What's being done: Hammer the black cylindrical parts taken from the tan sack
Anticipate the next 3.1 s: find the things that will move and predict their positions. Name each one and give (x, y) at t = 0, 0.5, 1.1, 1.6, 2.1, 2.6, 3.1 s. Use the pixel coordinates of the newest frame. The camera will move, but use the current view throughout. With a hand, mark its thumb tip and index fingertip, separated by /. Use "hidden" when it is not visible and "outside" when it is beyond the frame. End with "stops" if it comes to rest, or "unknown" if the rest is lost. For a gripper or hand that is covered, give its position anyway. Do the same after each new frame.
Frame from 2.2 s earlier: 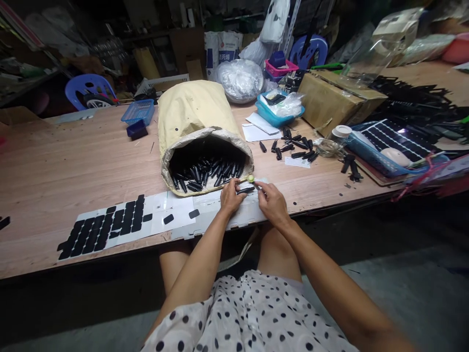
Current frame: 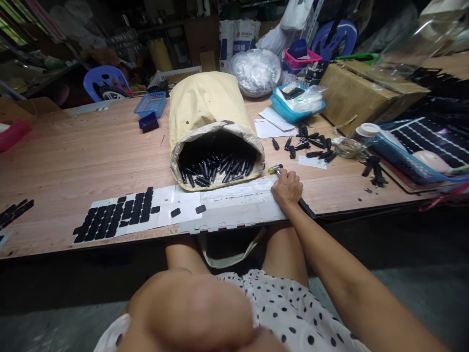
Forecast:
small mallet with yellow tip: (282, 179) (281, 179) (281, 179) (280, 179) (277, 185) (266, 191) (279, 182)
black cylindrical part: hidden hidden (202, 169) (252, 187) (254, 188) stops
right hand: (279, 179)/(279, 173) (277, 181)/(278, 173) (278, 180)/(279, 173) (277, 180)/(277, 173) (278, 187)/(272, 178) (267, 195)/(260, 186) (279, 186)/(273, 177)

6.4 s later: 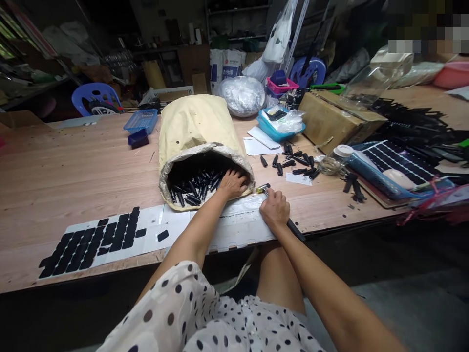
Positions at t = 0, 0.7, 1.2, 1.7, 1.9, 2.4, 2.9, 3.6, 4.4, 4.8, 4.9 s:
small mallet with yellow tip: (270, 197) (270, 197) (269, 197) (271, 198) (270, 198) (269, 197) (270, 196) (272, 197) (257, 234) (248, 240) (249, 238)
heap of black cylindrical parts: (204, 185) (204, 186) (205, 194) (211, 191) (211, 190) (217, 191) (217, 190) (208, 191) stops
left hand: (246, 187)/(247, 183) (218, 202)/(224, 196) (216, 173)/(219, 165) (222, 159)/(217, 149) (225, 168)/(222, 159) (225, 182)/(223, 177) (209, 189)/(211, 182) (229, 227)/(229, 222) stops
right hand: (267, 199)/(267, 191) (267, 198)/(267, 191) (267, 198)/(267, 191) (267, 200)/(268, 192) (267, 200)/(268, 192) (266, 199)/(266, 191) (267, 198)/(267, 190) (270, 199)/(270, 191) (260, 241)/(254, 231) (253, 247)/(243, 233) (253, 247)/(242, 232)

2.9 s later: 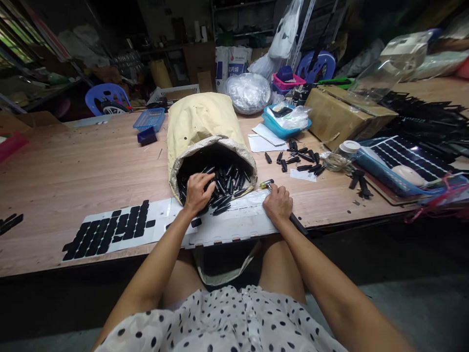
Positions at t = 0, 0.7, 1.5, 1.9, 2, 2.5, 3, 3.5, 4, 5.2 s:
small mallet with yellow tip: (273, 193) (275, 194) (260, 228) (251, 233) (252, 232) (265, 217) (273, 203) (273, 203) (270, 202) (269, 201)
black cylindrical part: hidden (234, 219) (234, 219) (232, 218) (232, 218) (236, 219) (242, 229) hidden hidden hidden
left hand: (213, 184)/(216, 178) (232, 222)/(233, 217) (230, 223)/(231, 218) (231, 222)/(233, 218) (231, 222)/(233, 218) (233, 223)/(233, 218) (239, 237)/(238, 232) (228, 271)/(230, 266) (230, 255)/(234, 255) (232, 224)/(232, 218)
right hand: (270, 194)/(270, 187) (274, 196)/(274, 188) (263, 235)/(256, 225) (256, 241)/(246, 227) (255, 240)/(245, 226) (264, 225)/(258, 215) (274, 206)/(272, 201) (272, 207)/(272, 201) stops

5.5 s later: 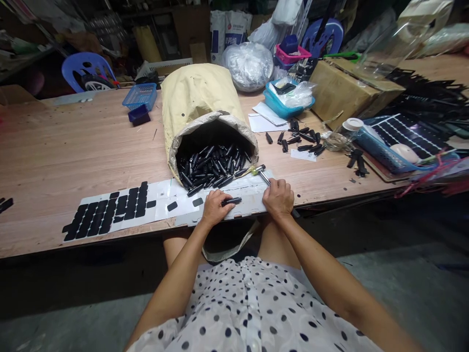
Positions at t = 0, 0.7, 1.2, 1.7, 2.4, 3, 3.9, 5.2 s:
small mallet with yellow tip: (268, 183) (269, 183) (272, 185) (280, 197) (254, 213) (277, 193) stops
left hand: (231, 204)/(232, 199) (231, 205)/(232, 200) (234, 206)/(233, 199) (233, 204)/(232, 200) (235, 204)/(234, 202) (235, 206)/(234, 203) (233, 239)/(232, 236) (235, 243)/(236, 240)
right hand: (269, 188)/(269, 182) (269, 188)/(269, 182) (271, 190)/(275, 184) (280, 205)/(277, 203) (260, 225)/(250, 209) (280, 204)/(275, 192) (277, 203)/(273, 192) (276, 205)/(274, 192)

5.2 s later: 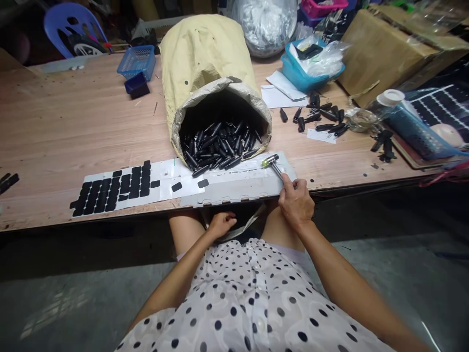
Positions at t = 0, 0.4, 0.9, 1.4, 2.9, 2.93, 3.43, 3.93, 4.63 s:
black cylindrical part: hidden (199, 171) (209, 175) (238, 181) (239, 181) (239, 180) (238, 220) hidden hidden
left hand: (238, 224)/(238, 221) (199, 175)/(199, 171) (207, 179)/(208, 176) (236, 184)/(234, 178) (238, 183)/(236, 181) (238, 183)/(236, 180) (237, 222)/(238, 219) (237, 211)/(237, 206) (194, 160)/(191, 163)

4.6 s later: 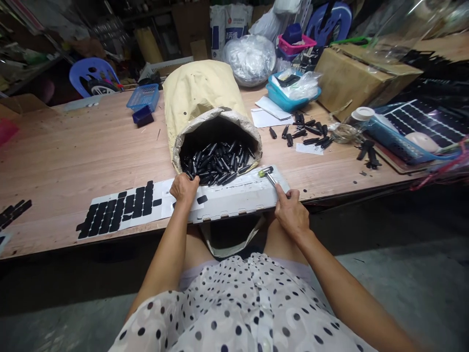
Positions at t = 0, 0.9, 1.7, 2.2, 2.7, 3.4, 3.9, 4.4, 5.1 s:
small mallet with yellow tip: (276, 187) (275, 185) (278, 190) (261, 202) (252, 208) (275, 193) stops
black cylindrical part: hidden (214, 185) (233, 190) (235, 192) (235, 191) (236, 193) (240, 234) hidden hidden
left hand: (196, 178)/(193, 181) (213, 186)/(212, 184) (230, 193)/(230, 189) (233, 195)/(233, 192) (234, 196)/(234, 192) (234, 194)/(233, 192) (240, 238)/(240, 235) (237, 223)/(237, 220) (205, 187)/(206, 184)
right hand: (279, 201)/(275, 186) (278, 201)/(274, 185) (281, 201)/(281, 191) (269, 214)/(262, 202) (260, 220)/(252, 207) (281, 209)/(276, 197) (278, 209)/(274, 196) stops

